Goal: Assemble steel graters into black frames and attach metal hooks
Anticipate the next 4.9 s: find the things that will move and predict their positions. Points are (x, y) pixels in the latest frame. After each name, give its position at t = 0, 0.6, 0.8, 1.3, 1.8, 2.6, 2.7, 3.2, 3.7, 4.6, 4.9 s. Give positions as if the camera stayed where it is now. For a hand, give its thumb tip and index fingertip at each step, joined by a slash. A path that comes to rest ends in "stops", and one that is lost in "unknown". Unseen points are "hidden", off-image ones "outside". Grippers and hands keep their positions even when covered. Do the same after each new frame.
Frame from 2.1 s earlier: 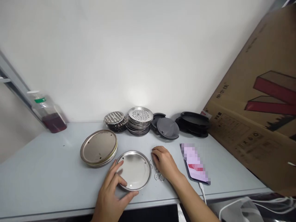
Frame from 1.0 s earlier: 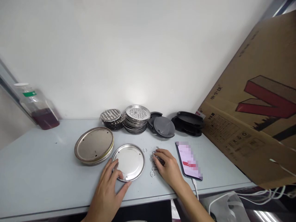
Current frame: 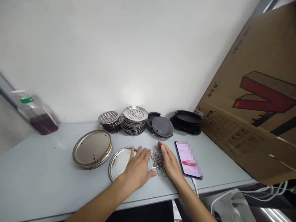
left hand: (156, 173)/(152, 152) (133, 154)/(133, 143) (130, 153)/(129, 143) (130, 145)/(131, 139) (129, 150)/(131, 144) (123, 149)/(130, 145) (126, 148)/(131, 145) (130, 161)/(130, 143) (121, 155)/(127, 144) (120, 156)/(128, 149) (120, 156)/(128, 149)
right hand: (162, 147)/(158, 142) (157, 153)/(156, 145) (155, 153)/(153, 146) (137, 135)/(141, 145) (143, 144)/(141, 143) (130, 171)/(129, 143) (133, 180)/(130, 147) (136, 175)/(133, 149) (137, 154)/(137, 150) (139, 151)/(138, 154) (139, 151)/(137, 154)

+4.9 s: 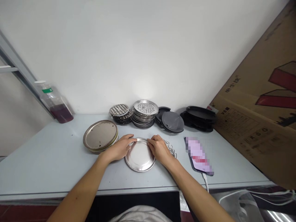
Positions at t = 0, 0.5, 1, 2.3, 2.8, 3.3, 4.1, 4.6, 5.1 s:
small perforated steel grater disc: (119, 110) (119, 110) (119, 110) (119, 110) (121, 108) (121, 110) (145, 158) (141, 153) (141, 151)
left hand: (130, 146)/(138, 140) (137, 153)/(139, 139) (137, 153)/(139, 140) (125, 124)/(126, 121) (122, 114)/(120, 111) (121, 115)/(120, 113) (140, 175)/(143, 171) (142, 167)/(143, 163) (139, 160)/(142, 154)
right hand: (148, 142)/(147, 145) (149, 144)/(147, 143) (149, 144)/(146, 143) (149, 142)/(148, 140) (150, 142)/(148, 140) (150, 142)/(148, 140) (158, 136)/(155, 133) (153, 139)/(150, 135) (150, 143)/(147, 139)

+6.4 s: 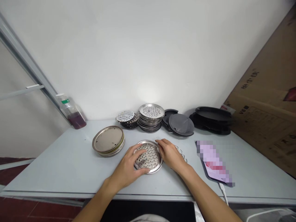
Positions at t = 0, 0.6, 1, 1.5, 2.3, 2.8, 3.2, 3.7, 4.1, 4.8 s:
left hand: (146, 167)/(146, 151) (139, 155)/(139, 153) (134, 153)/(138, 151) (135, 153)/(138, 149) (155, 166)/(155, 152) (156, 170)/(157, 155) (156, 170)/(157, 155) (146, 175)/(138, 148) (137, 159)/(137, 152) (134, 159)/(138, 153)
right hand: (159, 145)/(154, 141) (162, 151)/(151, 149) (161, 148)/(154, 147) (160, 150)/(155, 151) (161, 151)/(154, 149) (162, 151)/(154, 152) (161, 151)/(155, 156) (153, 153)/(151, 140) (144, 168)/(140, 155) (144, 168)/(140, 156)

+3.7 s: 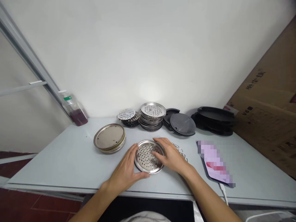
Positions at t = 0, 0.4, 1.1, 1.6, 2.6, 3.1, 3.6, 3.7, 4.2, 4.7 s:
left hand: (146, 173)/(139, 146) (137, 157)/(138, 150) (135, 157)/(138, 151) (134, 158)/(140, 151) (142, 177)/(148, 141) (142, 179)/(148, 144) stops
right hand: (154, 152)/(152, 139) (145, 167)/(141, 153) (145, 166)/(141, 154) (145, 166)/(141, 155) (162, 141)/(158, 137) (159, 146)/(154, 144) (159, 146)/(155, 145) (159, 146)/(154, 145) (159, 144)/(155, 141) (160, 117)/(156, 117)

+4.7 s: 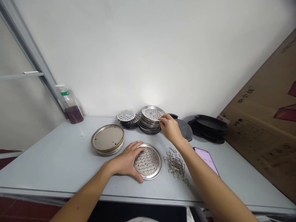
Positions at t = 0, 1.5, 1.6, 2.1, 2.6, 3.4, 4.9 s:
rimmed steel grater disc: (153, 113) (151, 150) (150, 152) (147, 158) stops
right hand: (161, 121)/(157, 120) (169, 148)/(169, 155) (166, 150)/(167, 156) (160, 158)/(158, 148) (155, 178)/(156, 149) (153, 179)/(155, 150) (171, 147)/(172, 138)

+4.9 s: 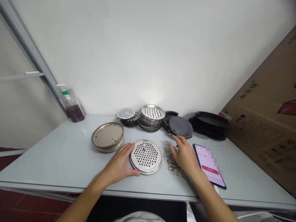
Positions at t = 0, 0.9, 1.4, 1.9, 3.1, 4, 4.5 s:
round black plastic frame: hidden (166, 144) (145, 151) (144, 151) (141, 158) stops
left hand: (138, 175)/(136, 144) (138, 176)/(135, 142) (140, 174)/(138, 147) (138, 165)/(135, 155) (138, 171)/(136, 144) (141, 177)/(141, 151) (141, 177)/(142, 150)
right hand: (170, 144)/(172, 135) (168, 159)/(162, 154) (151, 168)/(148, 154) (154, 166)/(163, 143) unknown

